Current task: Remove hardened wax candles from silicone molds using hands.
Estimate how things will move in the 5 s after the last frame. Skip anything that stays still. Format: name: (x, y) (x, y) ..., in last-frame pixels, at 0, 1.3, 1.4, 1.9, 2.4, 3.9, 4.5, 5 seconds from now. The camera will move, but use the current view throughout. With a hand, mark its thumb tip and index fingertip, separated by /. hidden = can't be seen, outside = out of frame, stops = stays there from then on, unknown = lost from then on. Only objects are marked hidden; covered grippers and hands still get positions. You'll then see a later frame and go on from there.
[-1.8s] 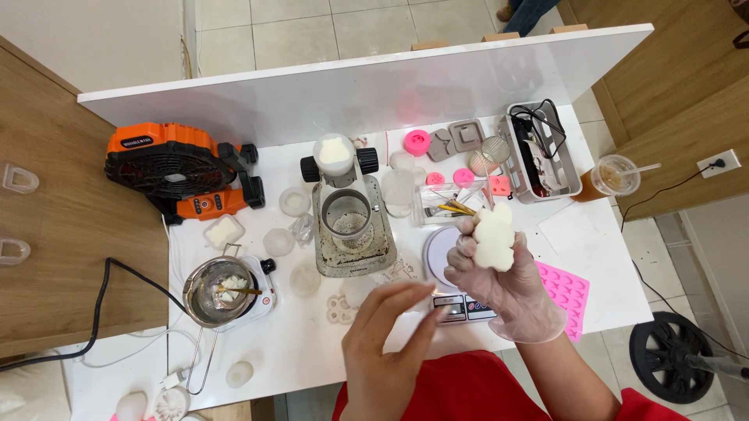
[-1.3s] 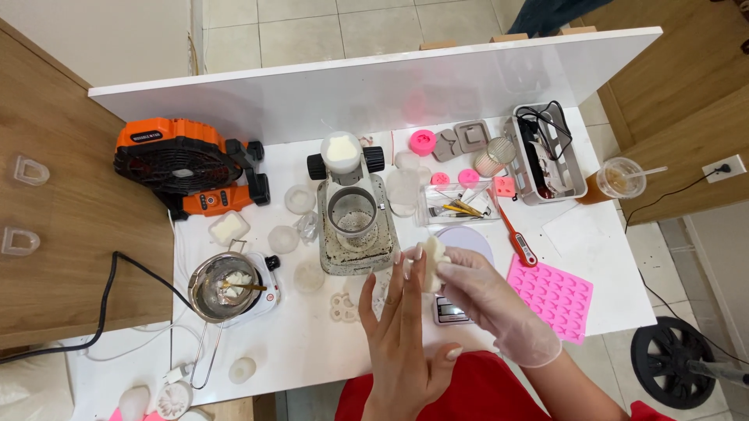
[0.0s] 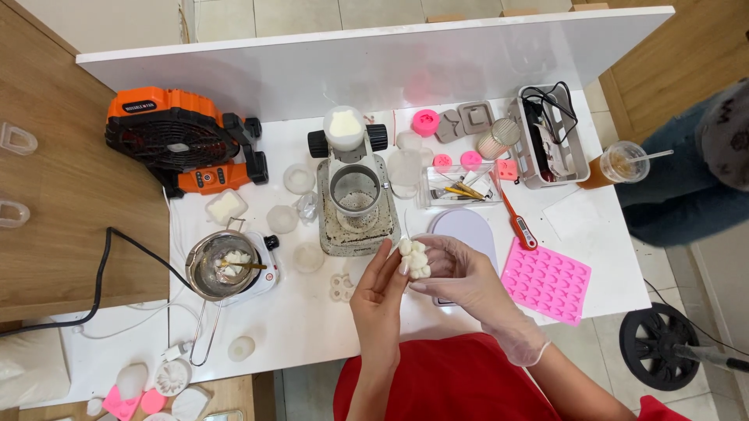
white molded wax candle with wick: (414, 258) (435, 277) (443, 281) (480, 303) (509, 295) (504, 271) (504, 229) (575, 200)
left hand: (406, 274)/(391, 242) (432, 283)/(416, 259) (440, 285)/(425, 263) (475, 300)/(462, 281) (505, 294)/(486, 271) (498, 273)/(468, 241) (472, 282)/(441, 261) (525, 227)/(526, 204)
right hand: (419, 290)/(414, 241) (429, 303)/(437, 258) (435, 308)/(445, 259) (480, 321)/(484, 284) (510, 316)/(509, 277) (511, 295)/(497, 249) (495, 249)/(504, 210) (556, 230)/(590, 159)

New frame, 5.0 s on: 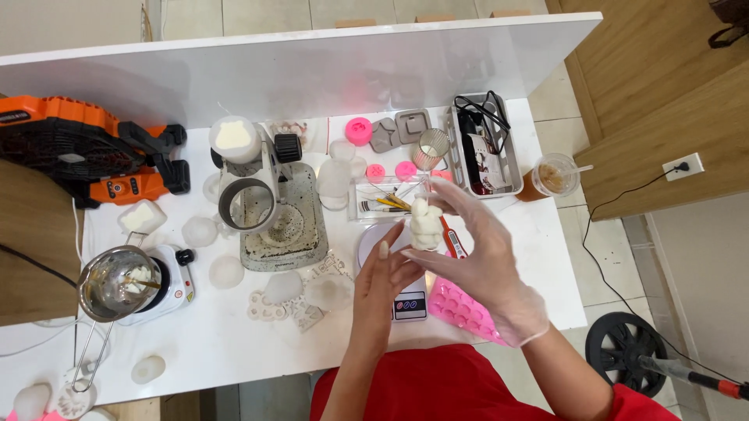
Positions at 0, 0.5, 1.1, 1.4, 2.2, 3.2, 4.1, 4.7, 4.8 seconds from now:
white molded wax candle with wick: (426, 225) (428, 178) (234, 262) (129, 300) (176, 287) (265, 228) (355, 289) (366, 255) (367, 256)
left hand: (384, 251)/(401, 224) (394, 208)/(440, 189) (188, 294)/(270, 268) (76, 328)/(154, 324) (173, 323)/(29, 318) (244, 248)/(290, 234) (347, 296)/(361, 291) (342, 312)/(355, 307) (344, 313)/(357, 306)
right hand: (412, 255)/(435, 182) (393, 217)/(482, 103) (214, 300)/(248, 190) (134, 336)/(136, 231) (233, 271)/(237, 223) (237, 280)/(258, 203) (353, 310)/(358, 273) (367, 272)/(363, 241) (369, 274)/(364, 243)

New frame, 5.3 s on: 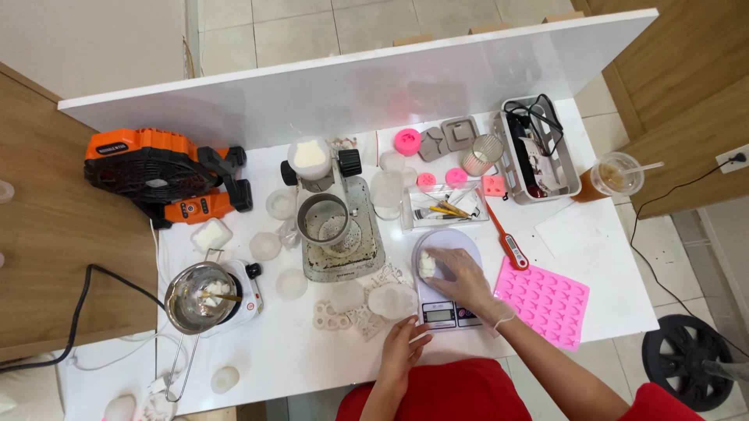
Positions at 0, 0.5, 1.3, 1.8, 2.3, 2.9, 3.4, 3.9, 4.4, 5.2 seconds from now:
white molded wax candle with wick: (427, 265) (420, 269) (408, 276) (420, 267) (409, 287) (360, 289) (355, 279) (324, 281) (359, 269) (383, 266)
empty translucent silicone mold: (348, 295) (348, 295) (351, 292) (341, 287) (356, 288) (368, 283) (365, 280) (341, 285) (348, 294) (343, 285)
left hand: (410, 323)/(418, 317) (341, 309)/(327, 313) (351, 316)/(341, 282) (331, 300)/(327, 280) (355, 317)/(333, 272) (382, 311)/(349, 272) (373, 301)/(345, 267) (342, 296)/(320, 287) (345, 304)/(325, 295) (336, 298)/(323, 278)
right hand: (431, 284)/(428, 250) (417, 291)/(423, 253) (403, 297)/(412, 260) (423, 270)/(415, 244) (399, 318)/(414, 267) (354, 312)/(373, 272) (339, 310)/(370, 255) (319, 303)/(328, 261) (355, 289)/(358, 255) (368, 278)/(387, 256)

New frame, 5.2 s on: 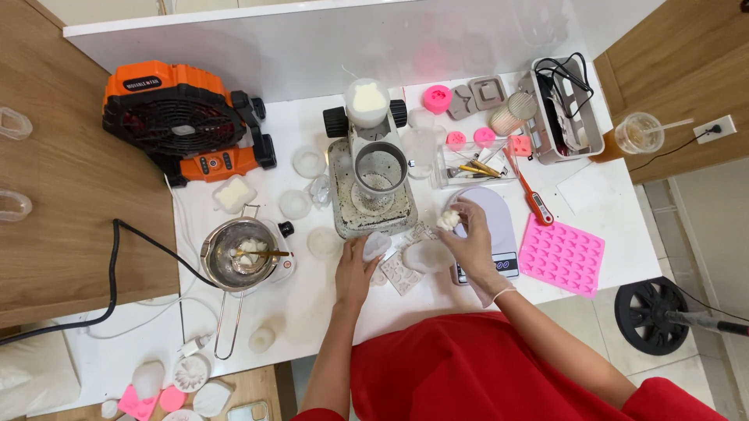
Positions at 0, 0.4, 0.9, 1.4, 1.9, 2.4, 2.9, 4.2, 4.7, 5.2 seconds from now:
white molded wax candle with wick: (449, 219) (442, 234) (433, 239) (380, 259) (368, 260) (366, 260) (365, 258) (550, 114) (495, 185) (507, 192)
empty translucent silicone mold: (376, 246) (379, 251) (377, 253) (365, 264) (361, 264) (360, 266) (360, 263) (358, 285) stops
flat translucent mold with small round cavities: (378, 276) (378, 290) (378, 306) stops
left hand: (380, 257)/(366, 237) (385, 264)/(371, 242) (376, 267)/(369, 246) (384, 285)/(349, 267) (366, 283)/(359, 259) (366, 276)/(357, 260) (366, 271)/(360, 255) (436, 148)/(501, 146) (380, 205)/(405, 195) (379, 230)/(402, 218)
right hand: (435, 231)/(453, 208) (429, 247)/(444, 222) (421, 253)/(437, 227) (365, 275)/(383, 247) (352, 276)/(367, 250) (365, 281)/(371, 251) (371, 274)/(365, 245) (580, 47)/(622, 44) (522, 162)/(525, 160) (530, 165)/(545, 170)

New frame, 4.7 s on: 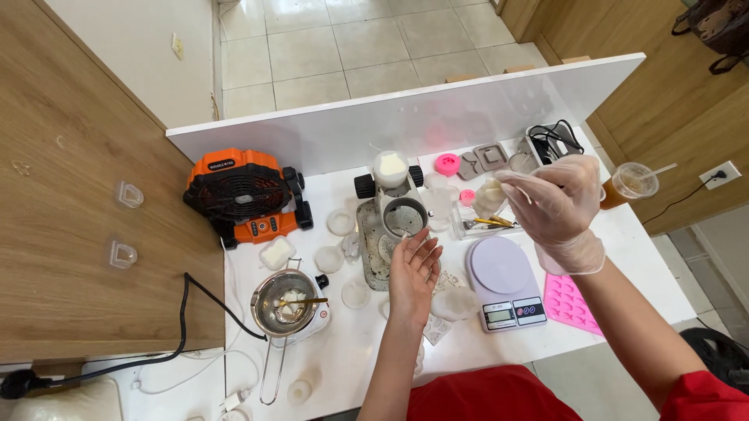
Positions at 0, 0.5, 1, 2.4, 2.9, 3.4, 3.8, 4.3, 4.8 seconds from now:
white molded wax candle with wick: (490, 196) (503, 206) (476, 251) (399, 306) stops
left hand: (406, 238)/(426, 230) (407, 258)/(425, 249) (444, 258)/(466, 252) (405, 314)/(392, 304) (404, 314)/(391, 303) (404, 315)/(390, 303) (404, 313)/(392, 301) (405, 324)/(376, 302) (415, 344)/(389, 319)
right hand: (507, 178)/(509, 177) (517, 185)/(527, 185) (479, 217)/(472, 216) (409, 293)/(410, 294) (419, 285)/(422, 285) (434, 279)/(435, 280) (460, 277)/(461, 283) (409, 198)/(432, 153) (369, 179)/(392, 143)

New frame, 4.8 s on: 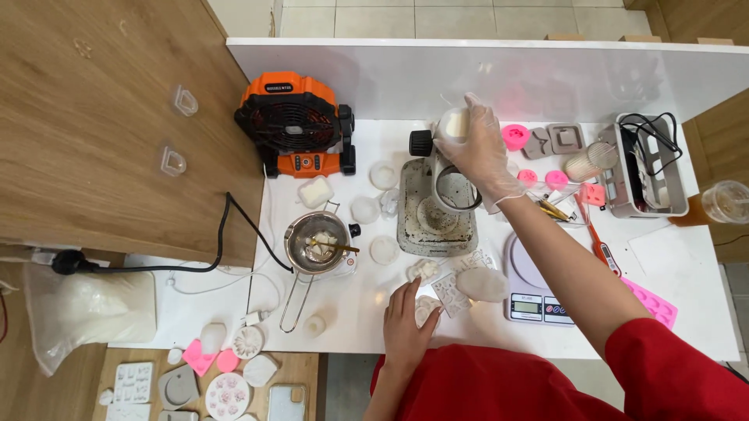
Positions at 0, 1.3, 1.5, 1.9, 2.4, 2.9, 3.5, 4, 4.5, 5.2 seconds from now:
round silicone mold filled with white wax: (456, 126) (481, 275) (479, 274) (484, 268) (480, 271) (473, 270) (477, 271) (464, 264) (470, 275) (474, 274)
left hand: (439, 310)/(418, 280) (477, 266)/(474, 250) (458, 258)/(470, 258) (476, 260)/(476, 253) (470, 245)/(479, 270) (452, 251)/(462, 282) (456, 248)/(470, 275) (450, 249)/(451, 243) (453, 252)/(465, 277) (448, 251)/(467, 267)
right hand: (434, 131)/(470, 94) (469, 301)/(498, 234) (533, 254)/(505, 227) (515, 242)/(495, 259) (495, 240)/(481, 262) (497, 239)/(479, 270) (502, 248)/(485, 263) (497, 247)/(484, 256) (495, 251)/(483, 269) (506, 249)/(482, 261)

